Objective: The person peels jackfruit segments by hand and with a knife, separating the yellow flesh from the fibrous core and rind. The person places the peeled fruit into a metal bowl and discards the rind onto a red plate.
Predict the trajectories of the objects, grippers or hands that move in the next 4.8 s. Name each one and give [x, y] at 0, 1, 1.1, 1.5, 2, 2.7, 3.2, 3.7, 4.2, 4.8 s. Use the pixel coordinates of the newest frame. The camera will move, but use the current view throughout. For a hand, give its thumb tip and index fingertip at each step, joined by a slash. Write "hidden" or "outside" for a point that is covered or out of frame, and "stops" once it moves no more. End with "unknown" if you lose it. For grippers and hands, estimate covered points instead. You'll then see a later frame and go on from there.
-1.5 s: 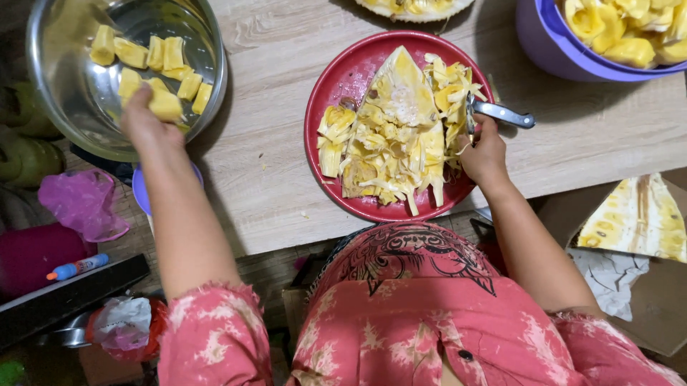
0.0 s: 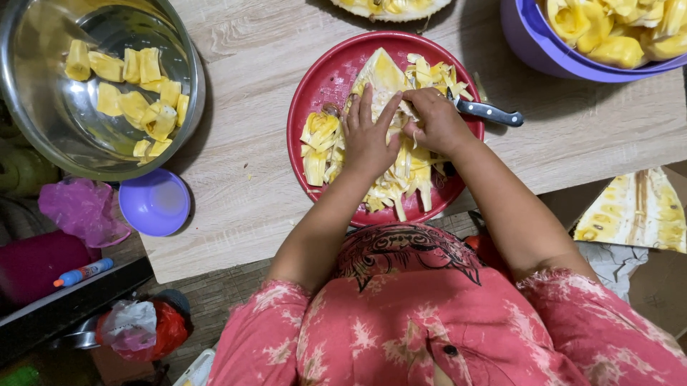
yellow jackfruit pod: hidden [410, 113] [408, 115] [405, 125] [406, 125] [433, 145] [395, 159] [360, 149] [128, 115] [128, 147]
left hand: [394, 136]/[399, 94] [396, 132]/[398, 106] [393, 131]/[404, 101] [393, 135]/[406, 110] [394, 135]/[405, 109] [405, 159]/[406, 135] [388, 165]/[388, 130] [340, 145]/[361, 120] [102, 104]/[86, 112] [371, 151]/[377, 145]
right hand: [407, 121]/[402, 95] [409, 135]/[415, 115] [405, 136]/[410, 118] [402, 148]/[410, 128] [408, 141]/[413, 129] [448, 136]/[433, 130] [389, 159]/[400, 142] [447, 134]/[443, 125] [402, 156]/[392, 134] [395, 160]/[401, 152]

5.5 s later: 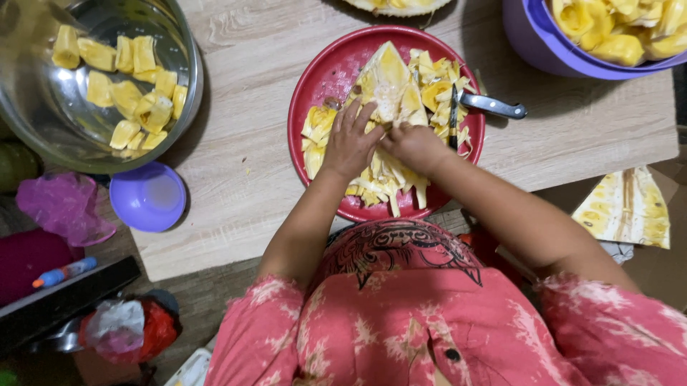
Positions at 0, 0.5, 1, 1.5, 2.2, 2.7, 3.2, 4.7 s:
yellow jackfruit pod: hidden hidden hidden hidden [402, 128] [398, 129] [394, 136] [401, 143]
fibrous jackfruit wedge with rind: [386, 116] [385, 115] [383, 115] [387, 114] [387, 114] [388, 115] [393, 116] [400, 121]
left hand: [377, 136]/[377, 133] [376, 141]/[374, 133] [375, 139]/[372, 134] [370, 135]/[367, 129] [367, 134]/[365, 128] [394, 148]/[379, 124] [386, 144]/[376, 126] [396, 158]/[392, 146]
right hand: [397, 150]/[389, 145] [377, 140]/[392, 140] [378, 137]/[397, 133] [394, 139]/[400, 127] [404, 128]/[406, 133] [399, 124]/[412, 139] [387, 138]/[401, 141] [403, 160]/[410, 131]

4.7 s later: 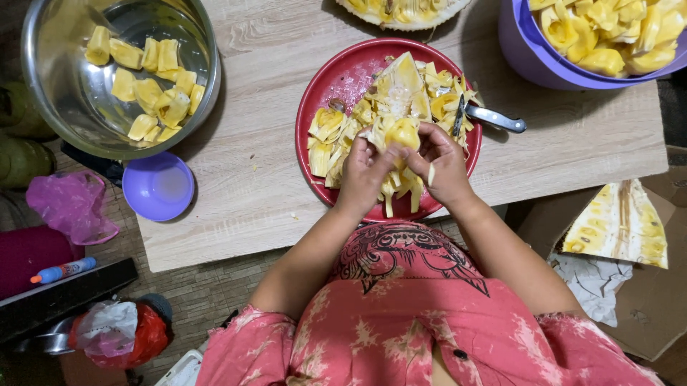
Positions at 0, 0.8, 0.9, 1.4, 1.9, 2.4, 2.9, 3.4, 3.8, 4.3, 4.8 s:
small black-handled knife: [458, 118] [458, 118] [458, 118] [458, 118] [458, 118] [458, 118] [458, 118] [456, 123] [457, 125] [435, 135] [438, 134]
yellow jackfruit pod: [399, 135] [413, 126] [403, 129] [369, 140] [374, 149] [348, 144] [360, 143] [368, 152] [374, 154] [380, 156] [390, 164]
left hand: [393, 145]/[391, 136] [371, 157]/[339, 106] [392, 165]/[371, 109] [362, 145]/[368, 127] [391, 170]/[379, 127] [334, 136]/[362, 120] [344, 137]/[373, 131] [363, 157]/[369, 142] [384, 162]/[379, 142] [376, 146]/[379, 144] [390, 160]/[390, 150]
right hand: [401, 152]/[408, 126] [408, 148]/[420, 121] [400, 150]/[413, 121] [415, 128]/[411, 137] [390, 144]/[387, 143] [411, 132]/[417, 113] [374, 165]/[375, 159] [451, 144]/[463, 132] [448, 147]/[452, 130] [430, 149]/[417, 140] [441, 126]/[422, 160]

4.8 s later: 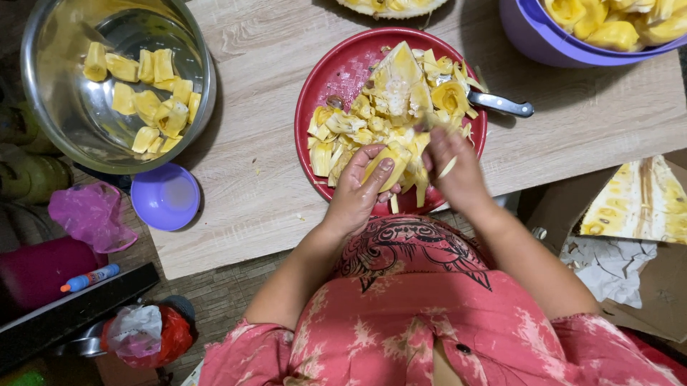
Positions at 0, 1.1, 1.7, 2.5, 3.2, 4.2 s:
small black-handled knife: [432, 137] [417, 165] [414, 168] [448, 148] [456, 147] [456, 147]
yellow jackfruit pod: [385, 168] [393, 193] [392, 193] [204, 105] [189, 90] [189, 90]
thin yellow jackfruit strip: hidden [420, 173] [417, 176] [476, 130] hidden hidden
left hand: [387, 162]/[387, 151] [404, 183]/[405, 167] [405, 184]/[409, 172] [219, 105]/[195, 95] [413, 122]/[413, 86] [425, 112]/[411, 103]
right hand: [438, 124]/[421, 159] [413, 177]/[409, 154] [414, 180]/[415, 161] [451, 142]/[460, 136] [422, 117]/[419, 98] [418, 117]/[423, 87]

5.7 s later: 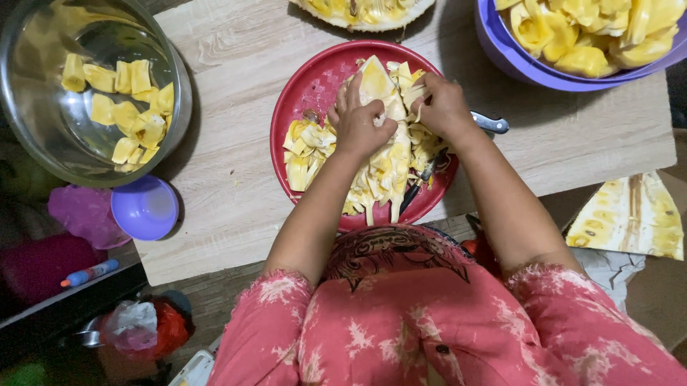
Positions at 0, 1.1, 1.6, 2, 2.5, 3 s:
small yellow jackfruit piece: [414, 99] [365, 166] [354, 183] [359, 182] [364, 179] [349, 186]
left hand: [390, 122]/[383, 119] [355, 177]/[355, 163] [345, 189]/[341, 182] [344, 198]/[342, 190] [338, 192]/[325, 165] [338, 197]/[337, 177]
right hand: [418, 97]/[414, 87] [371, 183]/[378, 189] [358, 209]/[371, 189] [375, 173]/[378, 169] [375, 177]/[375, 170] [357, 194]/[356, 187]

